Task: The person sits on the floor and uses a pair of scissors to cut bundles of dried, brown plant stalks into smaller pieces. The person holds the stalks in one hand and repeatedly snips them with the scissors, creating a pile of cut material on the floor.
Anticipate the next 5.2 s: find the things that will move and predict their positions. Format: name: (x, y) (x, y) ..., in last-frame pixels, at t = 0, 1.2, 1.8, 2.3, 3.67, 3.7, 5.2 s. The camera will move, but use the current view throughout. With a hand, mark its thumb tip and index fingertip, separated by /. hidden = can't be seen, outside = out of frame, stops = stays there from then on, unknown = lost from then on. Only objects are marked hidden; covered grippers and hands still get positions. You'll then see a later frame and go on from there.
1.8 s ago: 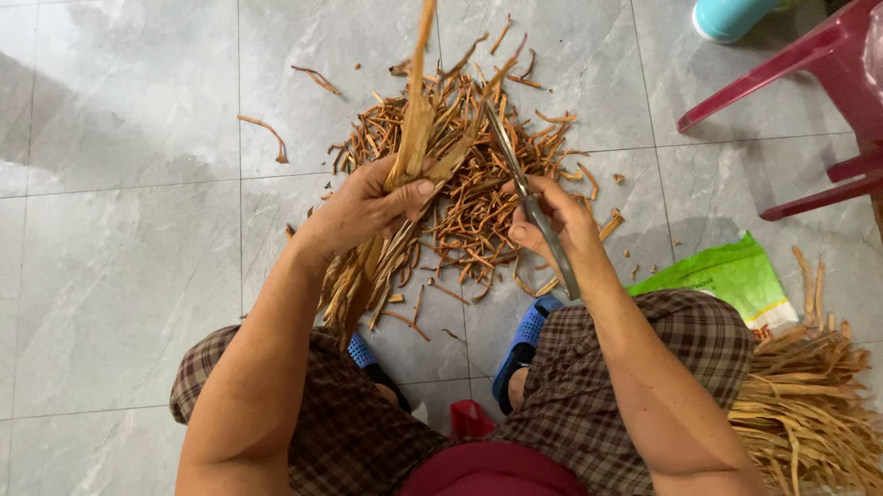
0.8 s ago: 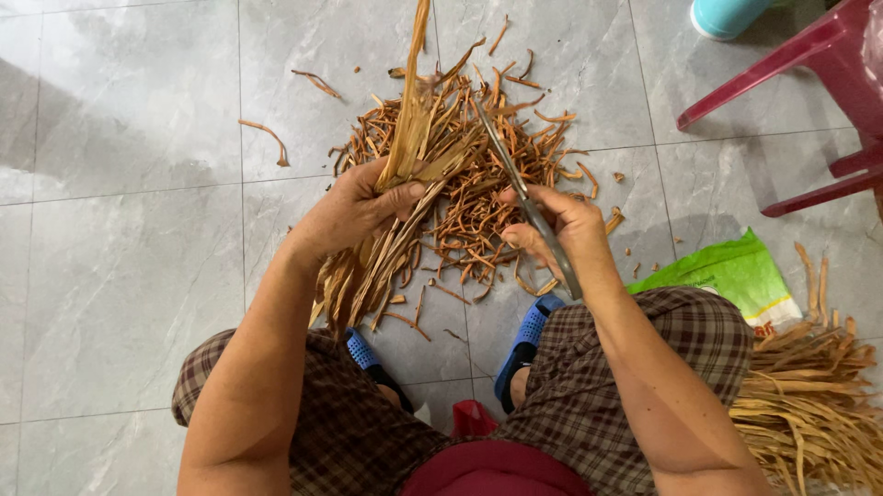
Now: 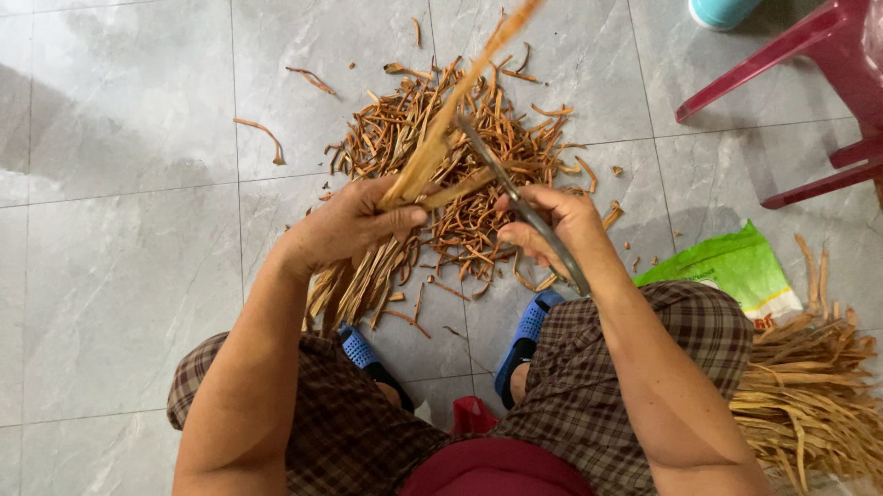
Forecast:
metal scissors: (521, 204) (523, 199) (526, 173) (461, 224) (594, 163) (585, 163) (530, 183)
bundle of dried stalks: (407, 193) (332, 183) (359, 203) (325, 183) (385, 204) (389, 204) (494, 175)
left hand: (423, 216)/(437, 194) (348, 174)/(375, 167) (371, 224)/(402, 217) (329, 184)/(369, 184) (408, 225)/(421, 209) (411, 228)/(424, 211) (491, 202)/(486, 145)
right hand: (501, 234)/(501, 206) (508, 201)/(493, 190) (518, 172)/(501, 167) (476, 216)/(437, 226) (566, 179)/(563, 145) (559, 187)/(555, 151) (476, 176)/(490, 137)

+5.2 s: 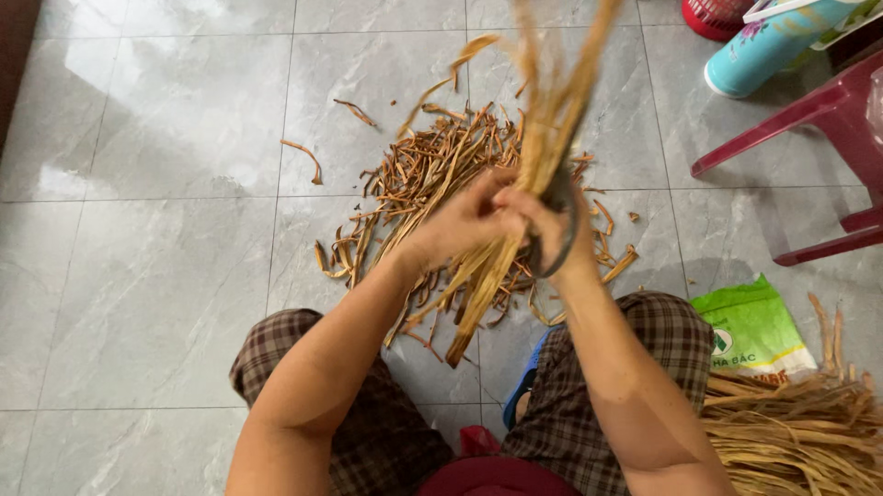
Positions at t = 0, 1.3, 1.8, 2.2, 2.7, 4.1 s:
metal scissors: (559, 207) (536, 192) outside (695, 441) (702, 437) (653, 150)
bundle of dried stalks: (524, 200) (506, 174) (821, 374) (733, 401) hidden hidden
left hand: (522, 222)/(519, 173) (478, 162)/(486, 157) (404, 144)/(419, 147) (435, 162)/(445, 168) (397, 152)/(402, 157) (418, 268)/(405, 269)
right hand: (511, 196)/(524, 165) (502, 205)/(503, 196) outside/(882, 330) (707, 409)/(719, 417) (710, 401)/(707, 402) (628, 150)/(626, 142)

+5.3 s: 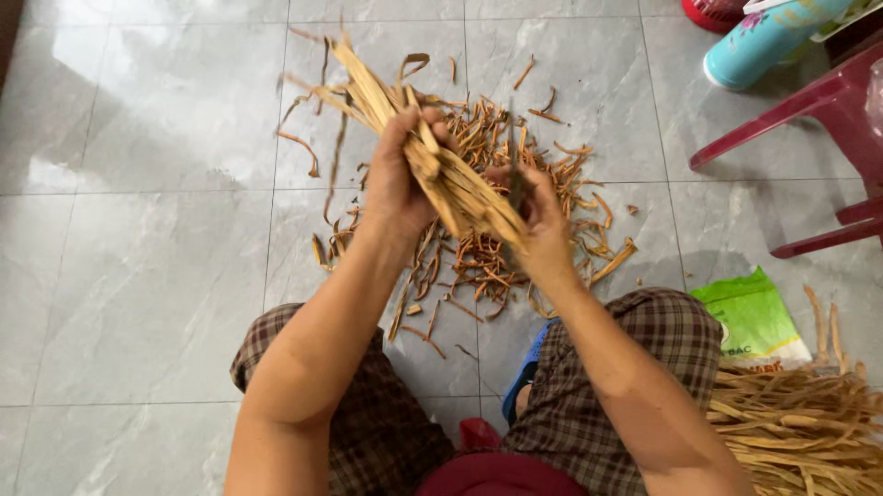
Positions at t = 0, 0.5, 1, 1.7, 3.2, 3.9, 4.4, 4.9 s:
metal scissors: (516, 179) (505, 220) (617, 175) (637, 168) (622, 167) (589, 203) (549, 199) (541, 180)
bundle of dried stalks: (435, 158) (483, 221) (558, 187) (463, 194) (453, 217) (454, 193) (445, 188) (474, 220)
left hand: (413, 108)/(425, 120) (482, 167)/(504, 185) (512, 191)/(502, 159) (486, 215)/(478, 184) (475, 245)/(485, 212) (460, 211)/(463, 168) (452, 200)/(461, 150) (504, 246)/(501, 226)
right hand: (485, 218)/(505, 171) (477, 228)/(493, 187) (559, 179)/(563, 162) (598, 160)/(607, 134) (582, 186)/(590, 149) (549, 224)/(562, 161) (529, 228)/(543, 166) (511, 223)/(535, 153)

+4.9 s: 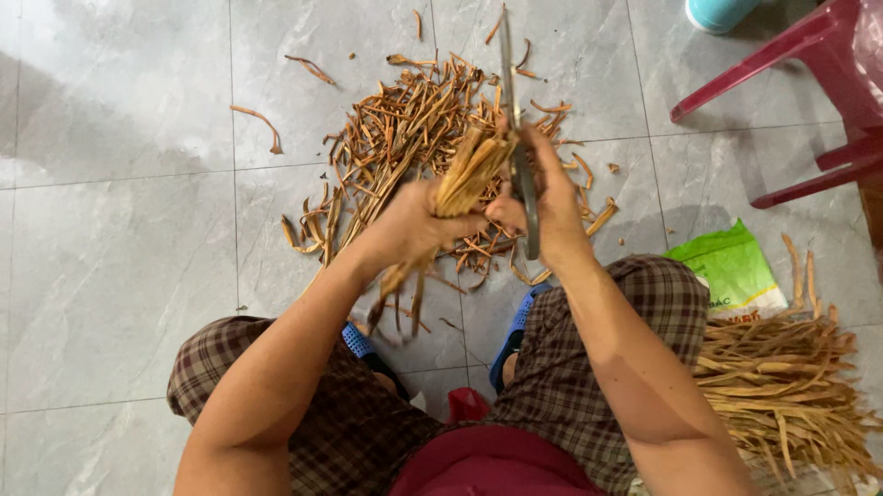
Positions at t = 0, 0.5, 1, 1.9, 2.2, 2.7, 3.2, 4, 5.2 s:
metal scissors: (519, 154) (568, 148) (589, 140) (572, 138) (609, 134) (542, 179) (529, 173) (570, 150) (532, 179)
bundle of dried stalks: (448, 200) (476, 201) (437, 176) (454, 188) (449, 180) (388, 158) (383, 158) (378, 166) (376, 167)
left hand: (483, 227)/(479, 204) (478, 210)/(492, 223) (453, 186)/(461, 184) (473, 206)/(481, 193) (459, 195)/(470, 197) (407, 149)/(415, 159) (406, 158)/(411, 143) (396, 150)/(401, 157) (407, 171)/(400, 160)
right hand: (488, 204)/(512, 123) (507, 174)/(537, 113) (542, 150)/(578, 99) (523, 153)/(556, 116) (557, 140)/(598, 106) (506, 186)/(516, 133) (498, 194)/(500, 159) (539, 152)/(544, 128) (502, 208)/(506, 164)

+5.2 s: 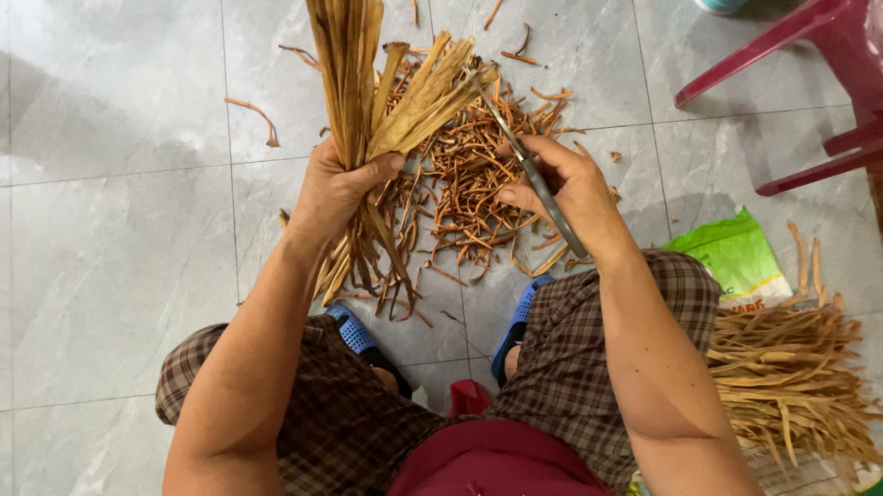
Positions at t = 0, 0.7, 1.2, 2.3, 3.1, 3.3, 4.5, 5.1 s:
metal scissors: (528, 168) (567, 140) (534, 169) (532, 183) (547, 150) (622, 121) (415, 319) (470, 249)
bundle of dried stalks: (367, 158) (371, 157) (409, 168) (403, 165) (488, 180) (526, 152) (345, 174) (265, 143)
left hand: (400, 162)/(392, 151) (403, 166)/(397, 155) (426, 192)/(411, 168) (422, 187)/(419, 172) (489, 218)/(471, 174) (472, 185)/(482, 191) (310, 81)/(335, 62) (279, 84)/(279, 84)
right hand: (498, 199)/(502, 152) (526, 157)/(538, 125) (501, 182)/(519, 124) (497, 176)/(512, 129) (493, 158)/(524, 106) (557, 112)/(605, 72) (412, 333)/(401, 305) (476, 275)/(461, 222)

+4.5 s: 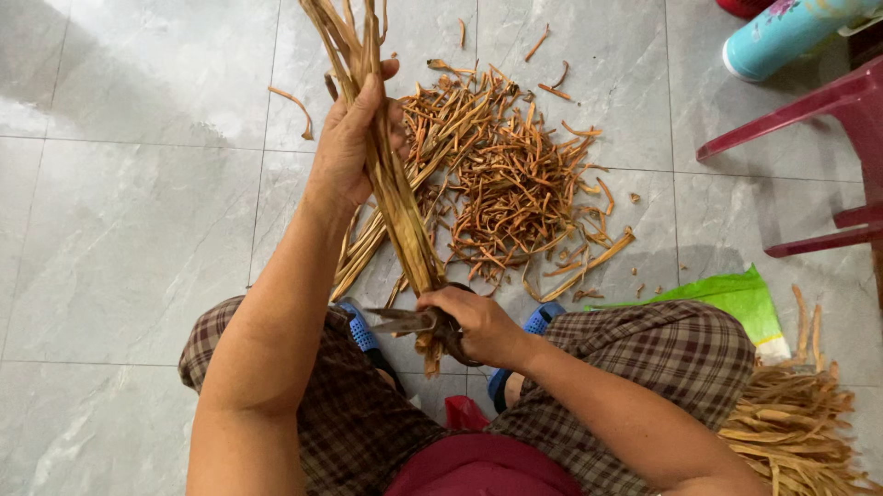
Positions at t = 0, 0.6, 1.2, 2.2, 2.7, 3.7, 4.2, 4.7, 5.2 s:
metal scissors: (430, 322) (493, 260) (550, 204) (582, 195) (614, 187) (622, 189) (590, 189) (625, 180) (648, 179)
bundle of dried stalks: (386, 172) (315, 132) (427, 165) (441, 190) (432, 188) (394, 173) (405, 179) (413, 179) (391, 180)
left hand: (370, 80)/(393, 66) (339, 79)/(338, 79) (448, 191)/(445, 187) (445, 222)/(439, 216) (438, 218)/(437, 207) (404, 202)/(412, 191) (400, 216)/(408, 210) (400, 221)/(405, 218) (391, 212)/(391, 216)
right hand: (425, 336)/(419, 306) (495, 287)/(489, 234) (527, 245)/(544, 186) (555, 224)/(572, 169) (594, 203)/(595, 167) (606, 202)/(595, 172) (578, 189)/(567, 162) (589, 193)/(617, 153) (637, 187)/(625, 162)

